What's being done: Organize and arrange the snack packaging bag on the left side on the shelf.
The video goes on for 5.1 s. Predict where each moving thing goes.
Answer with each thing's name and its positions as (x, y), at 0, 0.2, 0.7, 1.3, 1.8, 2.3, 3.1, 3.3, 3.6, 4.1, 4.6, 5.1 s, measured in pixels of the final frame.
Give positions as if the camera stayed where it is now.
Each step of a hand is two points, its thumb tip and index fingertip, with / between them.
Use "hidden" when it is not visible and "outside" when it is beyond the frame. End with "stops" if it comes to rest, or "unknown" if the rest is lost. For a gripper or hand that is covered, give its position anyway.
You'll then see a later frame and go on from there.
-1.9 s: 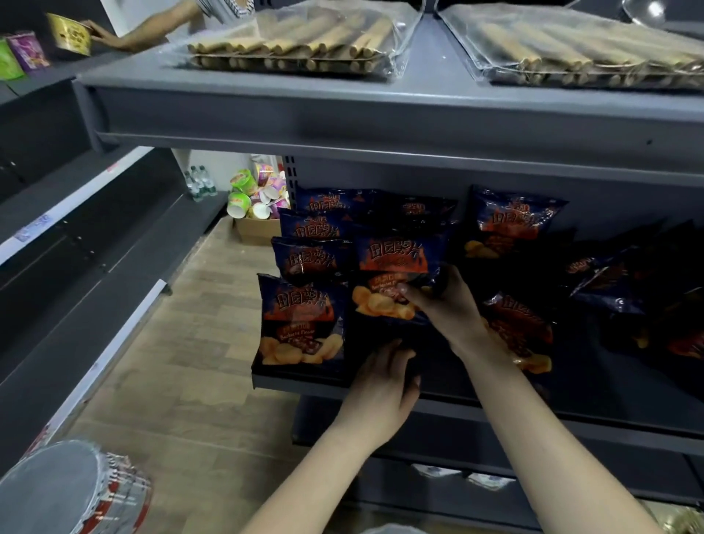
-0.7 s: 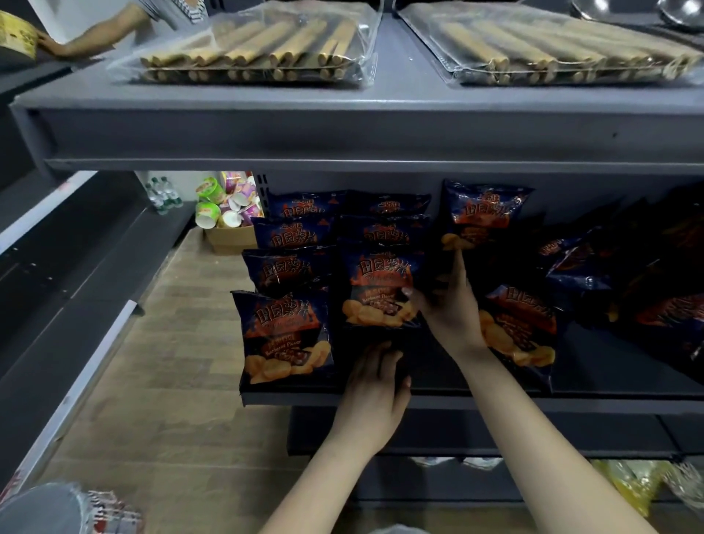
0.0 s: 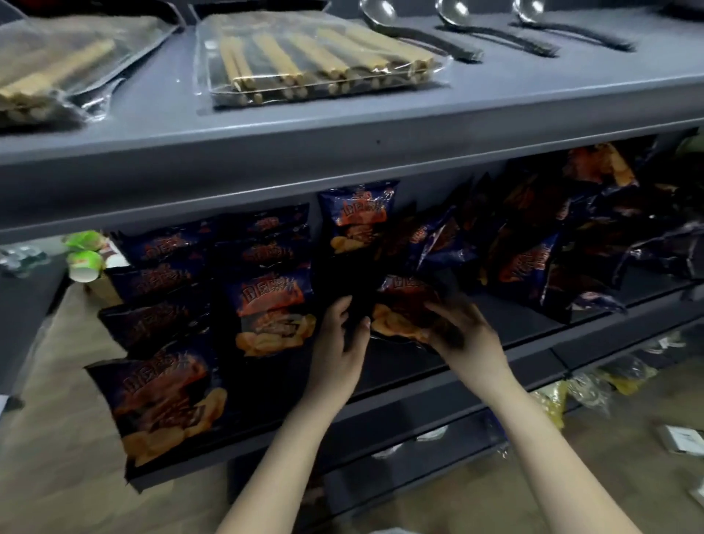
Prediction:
blue chip bag: (403, 308) (403, 308) (401, 333) (357, 365) (305, 370) (293, 350) (295, 348) (296, 349) (299, 349) (298, 353) (291, 345) (294, 344)
blue chip bag: (163, 402) (163, 402) (163, 402) (163, 402) (163, 402) (149, 400) (175, 381) (176, 379) (167, 384) (173, 382) stops
left hand: (368, 318)/(359, 292) (368, 304)/(350, 283) (387, 325)/(376, 303) (337, 365)/(322, 325) (276, 395)/(243, 362) (226, 425)/(159, 400) (237, 407)/(156, 377) (230, 410)/(160, 377) (211, 415)/(164, 385) (211, 426)/(158, 388) (212, 422)/(157, 381) (210, 418)/(152, 383)
right hand: (424, 331)/(422, 304) (426, 352)/(415, 324) (432, 370)/(413, 353) (365, 341)/(366, 317) (298, 350)/(304, 321) (291, 327)/(310, 295) (296, 330)/(328, 291) (302, 330)/(335, 292) (322, 331)/(343, 303) (289, 385)/(315, 329) (271, 385)/(302, 331) (281, 389)/(302, 337)

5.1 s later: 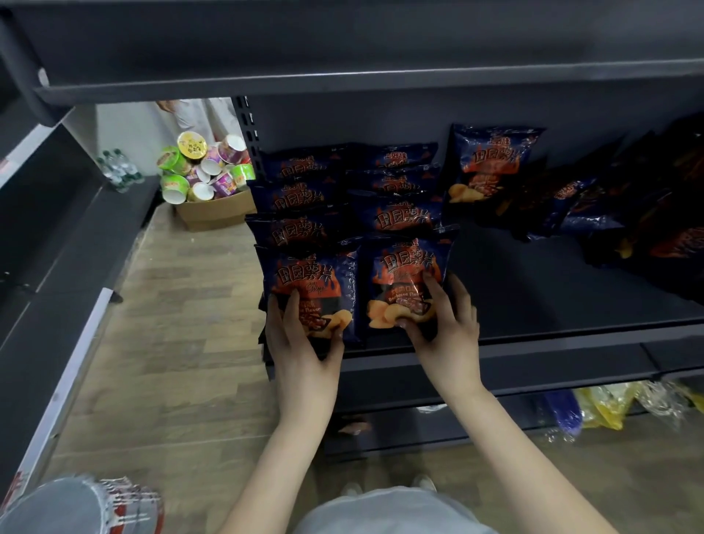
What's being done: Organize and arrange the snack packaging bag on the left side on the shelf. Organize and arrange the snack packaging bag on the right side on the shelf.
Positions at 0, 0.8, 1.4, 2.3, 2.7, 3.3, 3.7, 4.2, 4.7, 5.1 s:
blue chip bag: (491, 164) (491, 164) (491, 164) (504, 165) (514, 195) (511, 186) (499, 174) (534, 165) stops
blue chip bag: (581, 204) (581, 204) (581, 204) (581, 204) (581, 204) (581, 204) (581, 204) (581, 204) (615, 192) (628, 162)
left hand: (337, 331)/(295, 289) (427, 307)/(419, 279) (561, 269)/(563, 229) (478, 176)/(448, 179) (466, 197)/(454, 204) (490, 242)/(463, 210) (487, 242)/(465, 214) (496, 245)/(484, 216) (579, 231)/(568, 175) (590, 166)/(574, 140)
right hand: (397, 321)/(425, 276) (479, 300)/(497, 265) (491, 251)/(496, 199) (537, 227)/(559, 187) (514, 213)/(527, 188) (503, 221)/(529, 180) (484, 204)/(512, 169) (567, 190)/(582, 145) outside outside

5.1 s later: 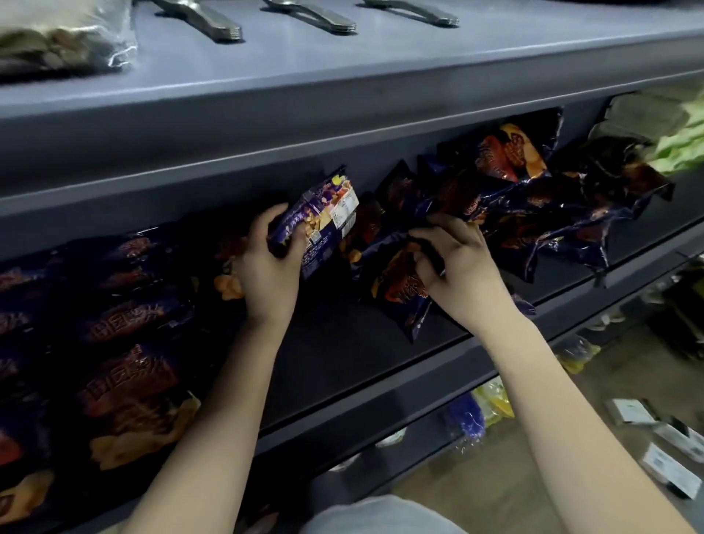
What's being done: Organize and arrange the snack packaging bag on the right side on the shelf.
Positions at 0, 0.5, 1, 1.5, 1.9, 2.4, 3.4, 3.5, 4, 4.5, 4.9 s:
blue chip bag: (317, 220) (262, 306) (268, 304) (232, 337) (271, 357) (275, 288) (253, 282) (254, 282) (235, 273) stops
blue chip bag: (403, 286) (403, 286) (403, 286) (403, 286) (403, 286) (403, 286) (403, 286) (403, 286) (403, 286) (415, 286) (406, 266)
left hand: (301, 225)/(281, 204) (208, 262)/(174, 231) (279, 349)/(232, 307) (271, 356)/(247, 328) (265, 370)/(249, 339) (302, 384)/(266, 341) (318, 398)/(300, 373) (318, 397)/(300, 372) (317, 392)/(303, 365) (405, 343)/(377, 279) (392, 296)/(368, 262)
right hand: (420, 256)/(412, 232) (276, 311)/(268, 278) (285, 311)/(298, 292) (274, 395)/(252, 336) (289, 354)/(284, 314) (286, 288)/(294, 265) (266, 279)/(289, 254) (265, 278)/(290, 253) (317, 245)/(336, 214) (485, 295)/(469, 255) (454, 289)/(450, 255)

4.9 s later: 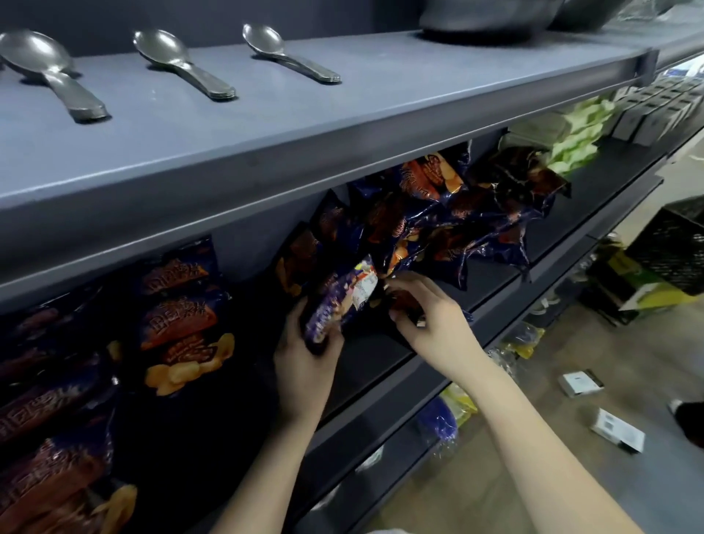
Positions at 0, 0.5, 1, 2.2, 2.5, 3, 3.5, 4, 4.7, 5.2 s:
blue chip bag: (341, 299) (250, 369) (179, 367) (198, 354) (184, 368) (194, 364) (190, 349) stops
blue chip bag: (409, 306) (409, 306) (409, 306) (409, 306) (409, 306) (409, 306) (409, 306) (426, 310) (406, 324) (277, 453)
left hand: (336, 328)/(306, 297) (226, 354)/(208, 327) (250, 385)/(197, 341) (244, 440)/(164, 416) (249, 442)/(196, 411) (253, 442)/(206, 400) (267, 462)/(266, 412) (380, 376)/(361, 334) (431, 359)/(391, 339) (263, 453)/(240, 444)
right hand: (393, 312)/(384, 279) (287, 366)/(273, 337) (224, 408)/(209, 340) (226, 355)/(227, 325) (215, 368)/(220, 344) (219, 363)/(225, 333) (316, 350)/(326, 305) (414, 348)/(402, 288) (409, 332)/(400, 303) (320, 420)/(284, 396)

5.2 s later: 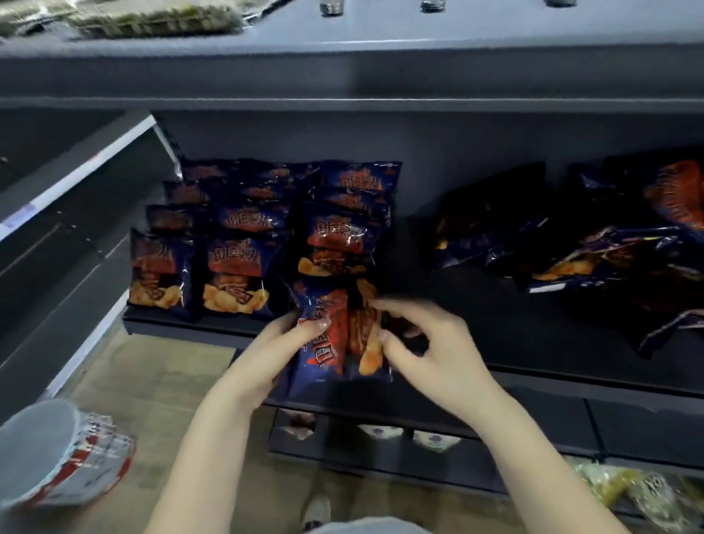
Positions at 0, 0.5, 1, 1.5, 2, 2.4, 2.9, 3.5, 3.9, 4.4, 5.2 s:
blue chip bag: (339, 333) (320, 372) (345, 302) (330, 279) (326, 278) (325, 291) (325, 291) (325, 291) (325, 291) (325, 291) (332, 284)
blue chip bag: (471, 229) (471, 229) (471, 229) (471, 229) (471, 229) (471, 229) (459, 218) (471, 253) (455, 285) (452, 281) (430, 243)
left hand: (331, 326)/(327, 316) (314, 337)/(318, 324) (327, 321)/(303, 284) (327, 310)/(294, 263) (325, 324)/(298, 270) (380, 350)/(369, 284) (413, 329)/(414, 275) (435, 265)/(384, 211) (444, 279)/(449, 254) (446, 273)/(439, 249) (353, 313)/(305, 261)
right hand: (377, 333)/(364, 298) (333, 367)/(328, 336) (357, 302)/(364, 283) (350, 292)/(352, 272) (352, 294)/(378, 271) (442, 261)/(469, 252) (448, 222)/(472, 241) (486, 262)/(495, 230) (461, 282)/(467, 266) (462, 275)/(468, 255) (430, 238)/(442, 228)

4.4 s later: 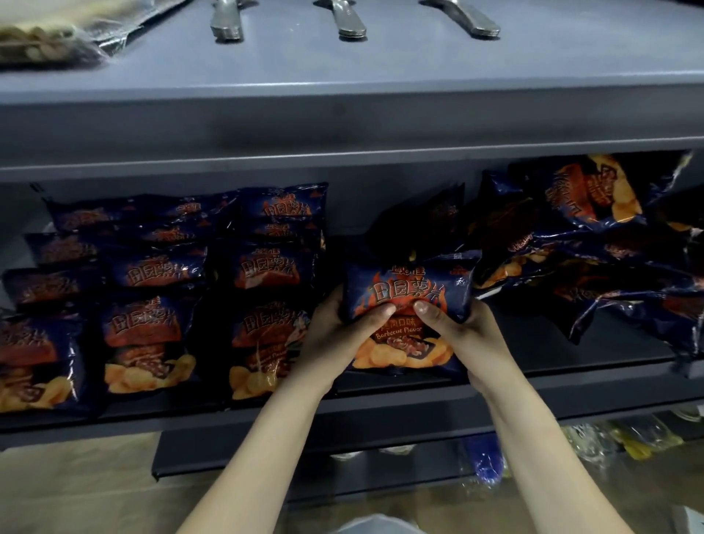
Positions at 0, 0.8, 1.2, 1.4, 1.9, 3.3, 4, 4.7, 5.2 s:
blue chip bag: (266, 350) (275, 332) (275, 326) (272, 326) (266, 331) stops
blue chip bag: (407, 314) (373, 266) (364, 254) (368, 249) (373, 226) (378, 222) stops
blue chip bag: (427, 220) (427, 220) (427, 220) (427, 220) hidden (453, 209) (446, 229) (420, 322) (399, 290)
left hand: (399, 305)/(386, 278) (304, 359)/(238, 312) (304, 351)/(239, 303) (310, 344)/(276, 295) (394, 380)/(394, 344) (474, 231)/(449, 199) (407, 202)/(392, 206) (379, 328)/(347, 299) (406, 314)/(385, 270)
right hand: (415, 304)/(415, 279) (371, 260)/(380, 247) (383, 258)/(384, 228) (396, 250)/(397, 216) (398, 229)/(409, 200) (633, 307)/(616, 271) (592, 275)/(582, 249) (420, 306)/(422, 282) (493, 262)/(438, 273)

